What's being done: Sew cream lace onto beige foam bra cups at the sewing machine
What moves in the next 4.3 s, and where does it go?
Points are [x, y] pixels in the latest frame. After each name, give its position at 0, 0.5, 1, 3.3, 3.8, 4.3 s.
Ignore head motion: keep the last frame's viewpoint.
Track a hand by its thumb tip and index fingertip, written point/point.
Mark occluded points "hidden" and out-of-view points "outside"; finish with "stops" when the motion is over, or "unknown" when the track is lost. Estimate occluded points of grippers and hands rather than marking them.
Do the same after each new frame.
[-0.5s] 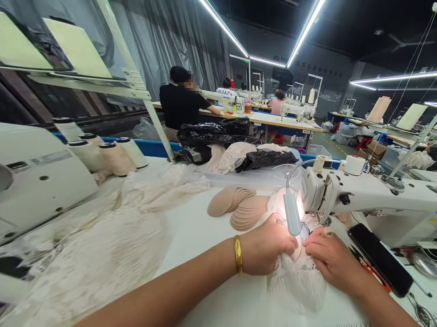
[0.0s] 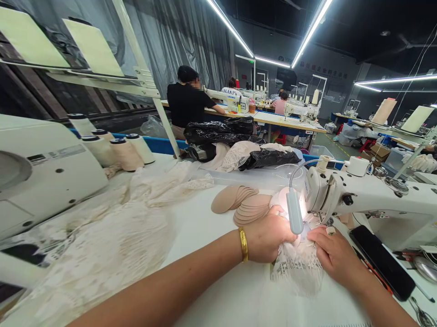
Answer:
cream lace piece with beige foam bra cup: [300, 251] [300, 248] [294, 239] [300, 235] stops
left hand: [274, 248]/[289, 250] [278, 245]/[289, 249] [291, 270]/[286, 247] unknown
right hand: [322, 247]/[307, 243] [322, 237]/[310, 231] [306, 253]/[300, 253] [318, 236]/[311, 235] [317, 238]/[310, 232] [317, 239]/[310, 230]

